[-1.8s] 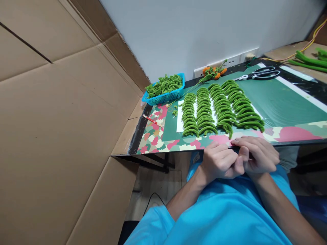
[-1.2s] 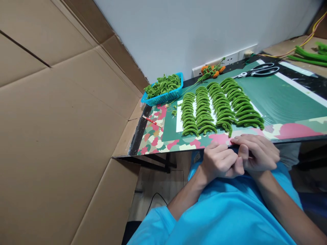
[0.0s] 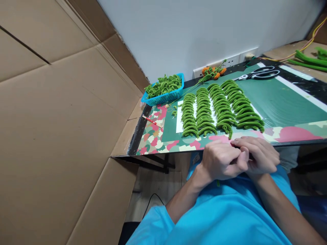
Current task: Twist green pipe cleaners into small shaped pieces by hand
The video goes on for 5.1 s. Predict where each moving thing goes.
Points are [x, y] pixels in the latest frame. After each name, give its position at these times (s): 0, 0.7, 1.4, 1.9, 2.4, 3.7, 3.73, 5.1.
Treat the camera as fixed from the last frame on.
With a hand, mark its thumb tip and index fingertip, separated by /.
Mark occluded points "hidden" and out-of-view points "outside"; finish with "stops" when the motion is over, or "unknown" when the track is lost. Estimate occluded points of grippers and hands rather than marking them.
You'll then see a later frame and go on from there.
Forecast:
green pipe cleaner: [218, 182] hidden hidden [231, 169] [232, 169] [222, 181] [221, 181] hidden
left hand: [247, 153]/[235, 163] [240, 160]/[231, 168] [239, 178]/[227, 186] [242, 143]/[236, 159] [244, 141]/[235, 155] [241, 150]/[233, 156] [241, 150]/[233, 156] [238, 157]/[231, 164]

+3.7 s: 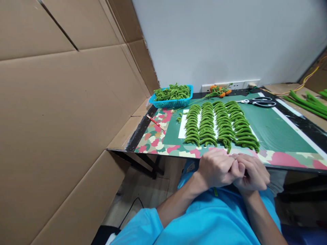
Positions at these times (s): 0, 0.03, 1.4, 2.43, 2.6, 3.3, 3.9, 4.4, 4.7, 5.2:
left hand: [237, 165]/[229, 169] [237, 165]/[229, 170] [233, 172]/[225, 178] [233, 173]/[224, 180] [233, 175]/[224, 180] [234, 194]/[221, 192] [225, 178]/[216, 185] [225, 169]/[221, 178] [226, 173]/[223, 180] [217, 171]/[218, 176]

